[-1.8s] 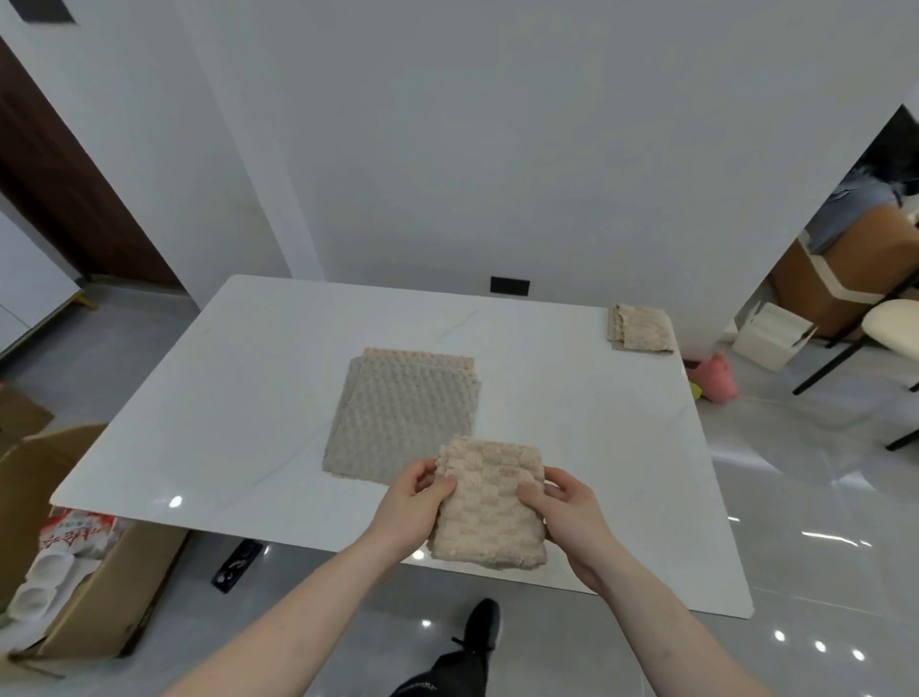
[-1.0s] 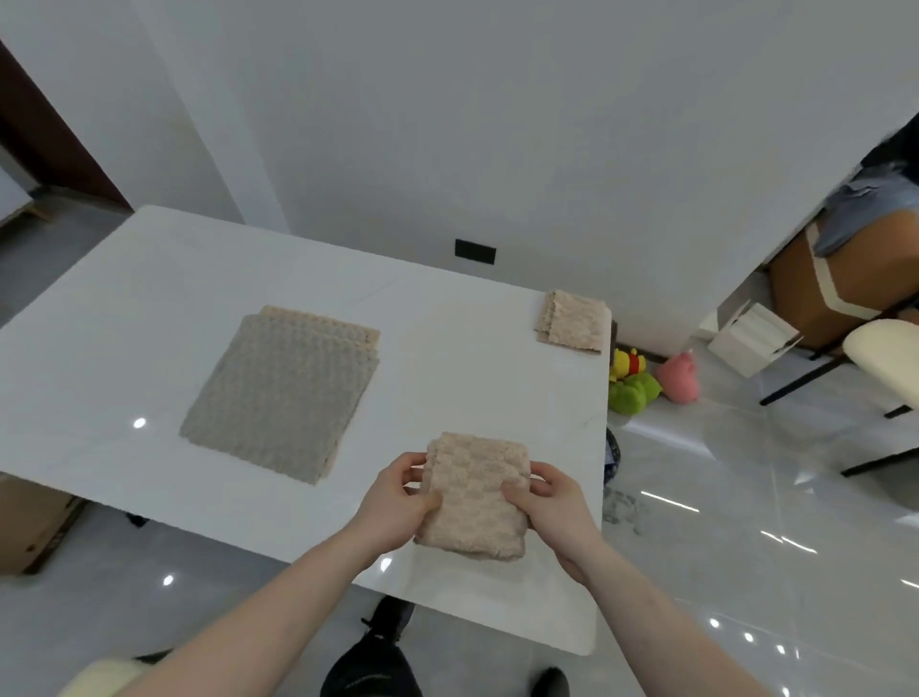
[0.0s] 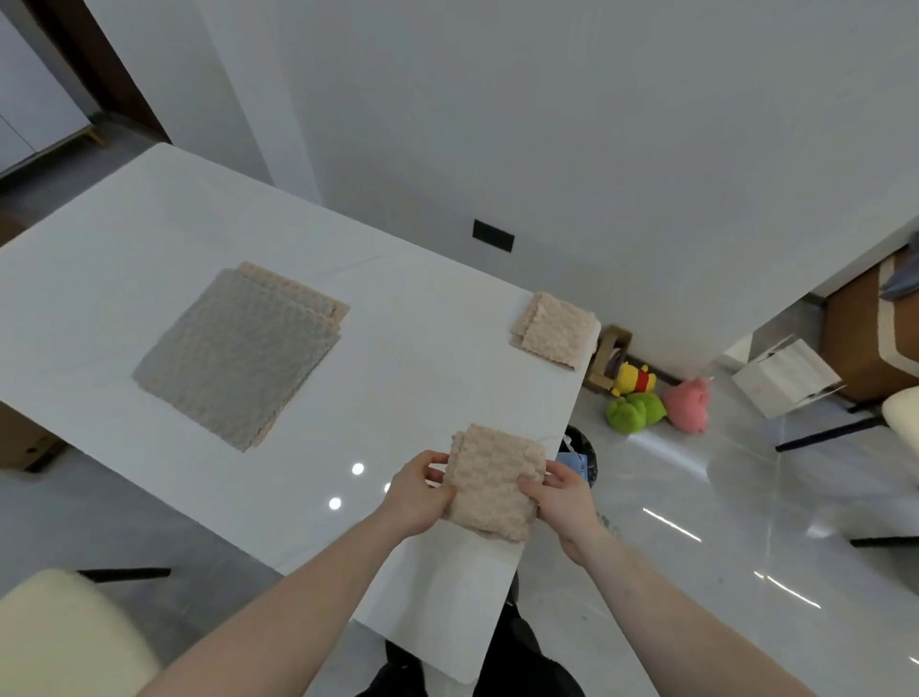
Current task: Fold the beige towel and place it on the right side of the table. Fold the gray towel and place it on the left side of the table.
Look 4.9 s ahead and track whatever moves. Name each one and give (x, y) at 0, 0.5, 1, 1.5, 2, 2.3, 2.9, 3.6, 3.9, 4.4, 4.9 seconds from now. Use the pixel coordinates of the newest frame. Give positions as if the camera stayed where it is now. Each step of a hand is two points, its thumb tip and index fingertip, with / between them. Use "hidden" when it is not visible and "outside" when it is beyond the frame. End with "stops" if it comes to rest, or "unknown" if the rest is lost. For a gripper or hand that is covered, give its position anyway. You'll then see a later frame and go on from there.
beige towel: (494, 481) (515, 440) (521, 427) stops
gray towel: (237, 358) (237, 358) (237, 358) (237, 358) (237, 358) (237, 358) (237, 358) (242, 355) (242, 360) (237, 356) (216, 323)
left hand: (454, 485)/(454, 463) (485, 431)/(486, 418) (489, 422)/(488, 394) (481, 449)/(495, 414) (274, 470)/(294, 437) (178, 489)/(194, 453) (132, 386)/(158, 362) (154, 378)/(161, 370) (148, 376)/(165, 375) (156, 373)/(154, 375) (94, 303)/(98, 305)
right hand: (519, 483)/(525, 468) (538, 429)/(544, 421) (543, 416)/(558, 399) (525, 447)/(529, 430) (377, 473)/(386, 442) (301, 482)/(310, 452) (218, 414)/(235, 392) (204, 421)/(225, 408) (207, 424)/(227, 408) (207, 415)/(214, 411) (189, 351)/(192, 358)

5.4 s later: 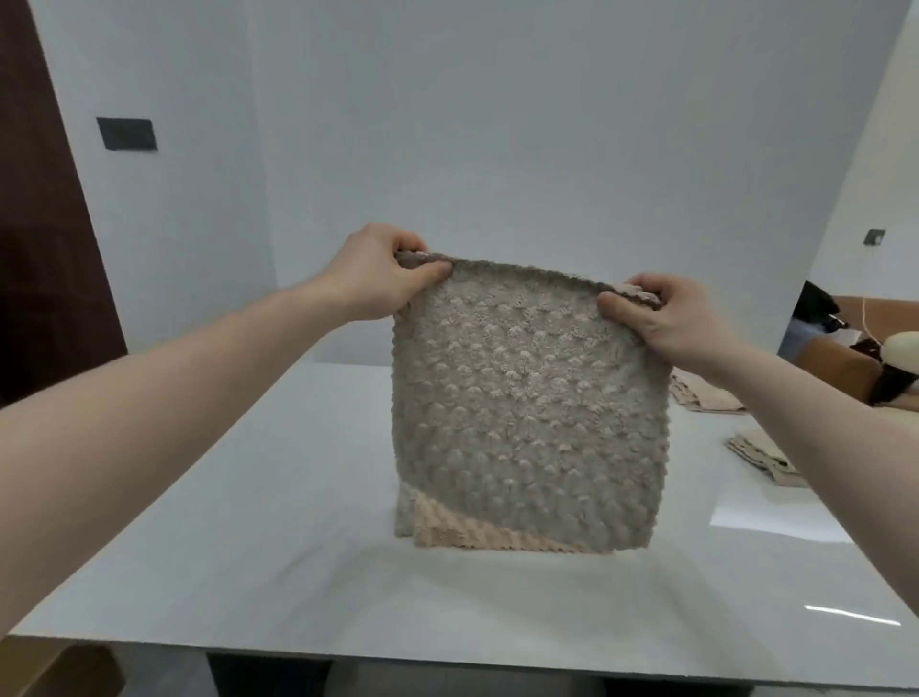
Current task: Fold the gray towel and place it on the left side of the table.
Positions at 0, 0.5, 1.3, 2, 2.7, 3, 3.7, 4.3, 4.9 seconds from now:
gray towel: (528, 405) (520, 506) (520, 526) (520, 547) (523, 550) (526, 551) (480, 545) (466, 551) (471, 544)
left hand: (449, 263)/(433, 279) (460, 408)/(454, 416) (443, 458)/(446, 460) (452, 576)/(454, 567) (549, 564)/(546, 509) (550, 567)/(547, 507) (425, 522)/(422, 497) (411, 510)/(422, 501) (421, 514)/(420, 531)
right hand: (595, 297)/(610, 315) (583, 420)/(598, 438) (600, 468)/(596, 472) (613, 589)/(609, 586) (596, 529)/(622, 502) (594, 532)/(618, 545) (493, 481)/(506, 479) (452, 499)/(453, 485) (503, 514)/(514, 509)

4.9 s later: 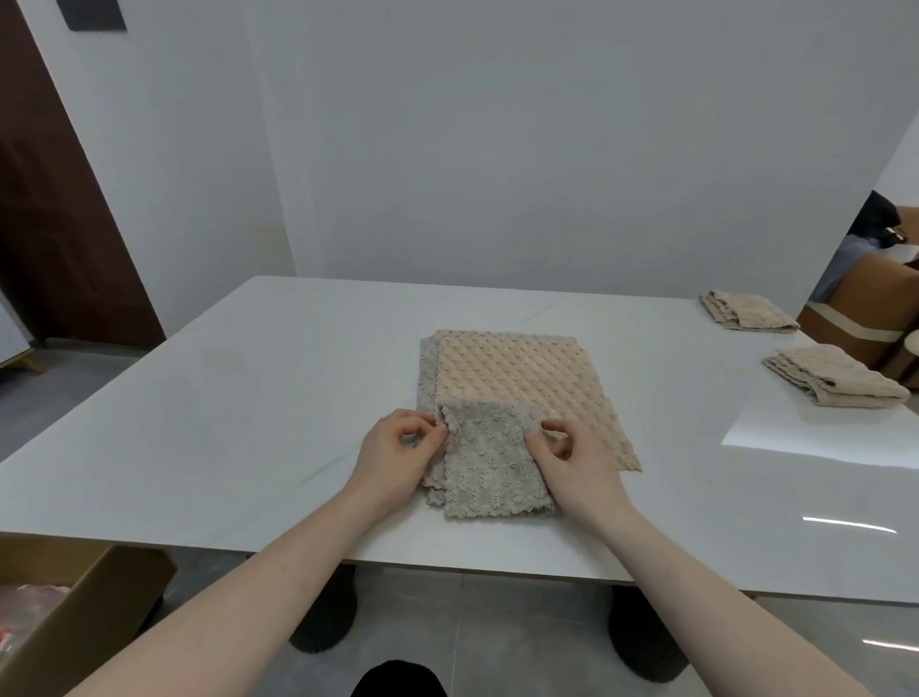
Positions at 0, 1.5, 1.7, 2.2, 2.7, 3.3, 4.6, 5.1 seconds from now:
gray towel: (492, 458) (486, 464) (489, 466) (498, 456) (502, 342) (428, 198) outside outside
left hand: (442, 428)/(441, 445) (456, 430)/(434, 432) (457, 439)/(441, 441) (463, 454)/(460, 430) (467, 406)/(466, 393) (380, 351)/(371, 345) outside outside
right hand: (529, 429)/(540, 425) (524, 438)/(538, 444) (525, 446)/(535, 459) (526, 454)/(533, 431) (532, 421)/(526, 405) (449, 305)/(449, 307) (2, 288)/(45, 282) (2, 275)/(53, 269)

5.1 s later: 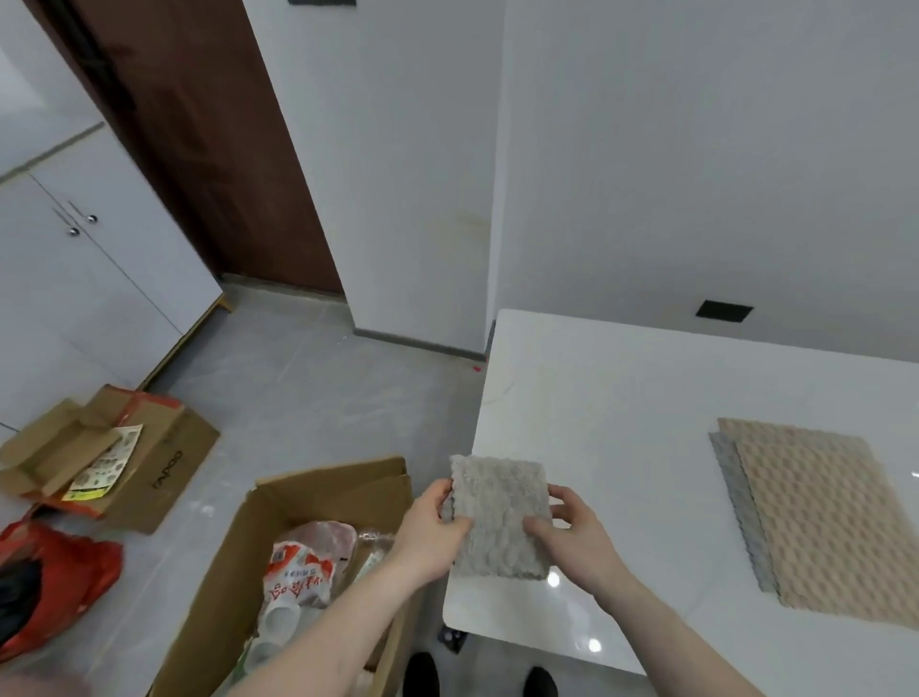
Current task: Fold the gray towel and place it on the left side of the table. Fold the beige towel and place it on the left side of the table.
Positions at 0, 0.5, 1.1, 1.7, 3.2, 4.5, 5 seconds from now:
gray towel: (500, 517) (526, 467) (528, 376) (531, 338) stops
left hand: (467, 516)/(471, 486) (493, 462)/(504, 437) (496, 365)/(507, 349) (507, 328)/(515, 317) (576, 542)/(599, 497) (807, 591)/(793, 540) (846, 618)/(833, 568)
right hand: (531, 516)/(536, 486) (558, 475)/(567, 448) (549, 371)/(560, 360) (547, 328)/(559, 322) (686, 563)/(687, 515) (893, 582)/(869, 539) outside

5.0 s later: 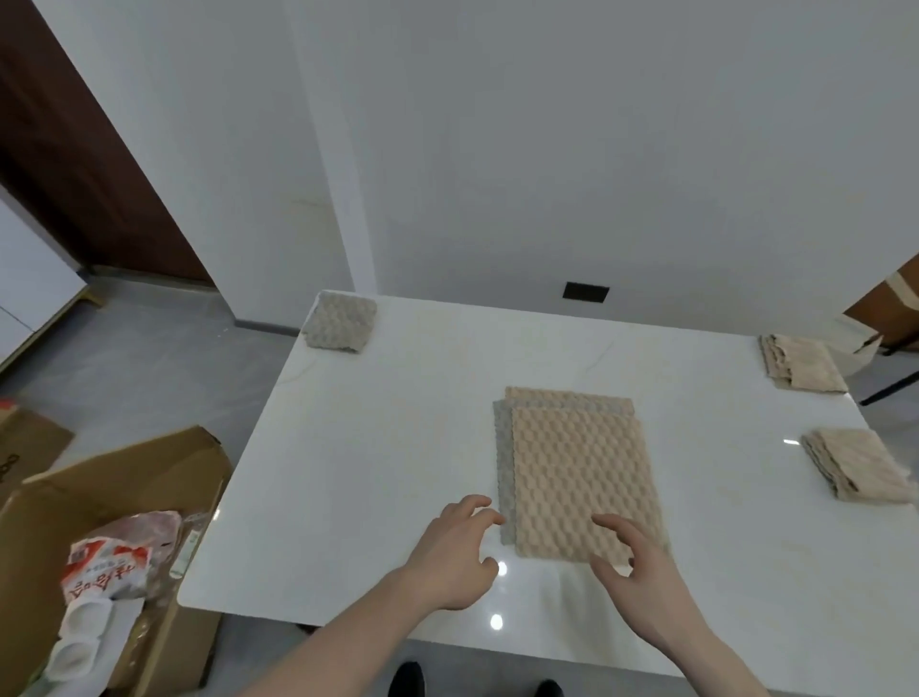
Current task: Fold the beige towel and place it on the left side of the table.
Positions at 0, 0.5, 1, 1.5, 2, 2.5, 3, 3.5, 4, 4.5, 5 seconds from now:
beige towel: (584, 481) (584, 481) (580, 473) (585, 473) (616, 434) (620, 476) (544, 506) (536, 483) (538, 509) (539, 523) (541, 526)
left hand: (491, 554)/(503, 511) (564, 556)/(562, 507) (560, 555)/(566, 529) (556, 543)/(555, 537) (585, 499)/(593, 476) (618, 492)/(580, 515) (511, 484)/(491, 499) (492, 453)/(492, 458) (493, 515)/(498, 517) (493, 590)/(494, 577) (512, 601)/(500, 578)
right hand: (594, 560)/(587, 522) (613, 550)/(615, 512) (601, 568)/(605, 518) (613, 581)/(611, 547) (684, 486)/(673, 479) (731, 518)/(725, 511) (626, 481)/(618, 478) (606, 454)/(609, 459) (618, 523)/(614, 528) (616, 601)/(613, 606) (603, 594)/(606, 603)

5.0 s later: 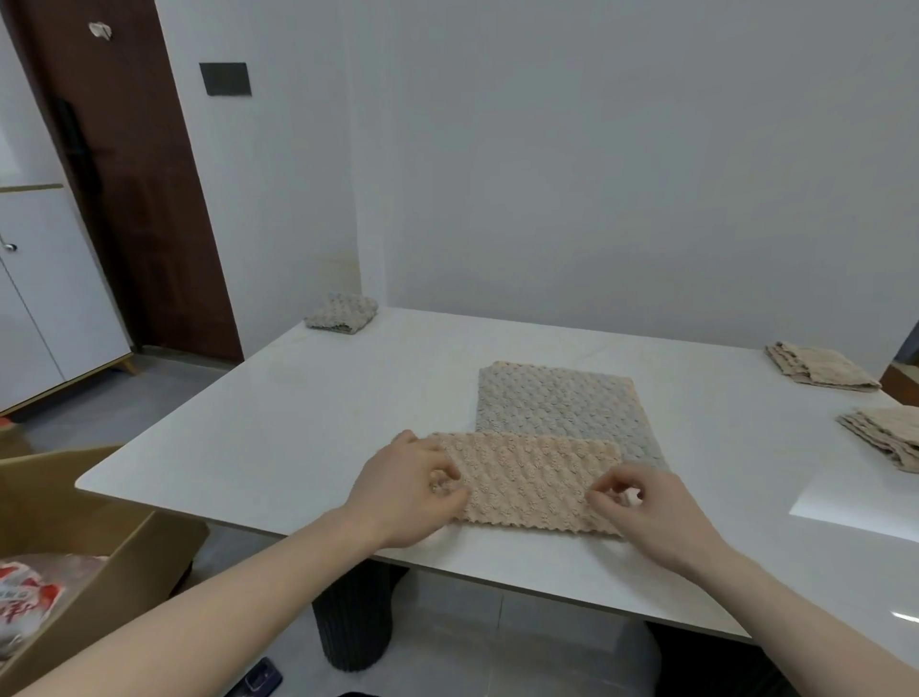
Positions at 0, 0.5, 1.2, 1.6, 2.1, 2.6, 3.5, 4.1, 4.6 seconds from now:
beige towel: (524, 481) (534, 482) (526, 485) (524, 477) (528, 479) (511, 472) (469, 468) (472, 478) (481, 476)
left hand: (469, 482)/(459, 475) (546, 493)/(534, 443) (450, 445)/(441, 436) (441, 437)/(434, 433) (439, 439)/(436, 424) (439, 433)/(447, 428) (431, 414)/(443, 425) (435, 450)/(442, 427) (454, 443)/(453, 449)
right hand: (593, 499)/(596, 509) (585, 464)/(612, 434) (590, 463)/(604, 463) (599, 442)/(611, 445) (605, 437)/(613, 442) (552, 413)/(556, 411) (497, 431)/(496, 420) (512, 459)/(513, 458) (519, 452)/(526, 448)

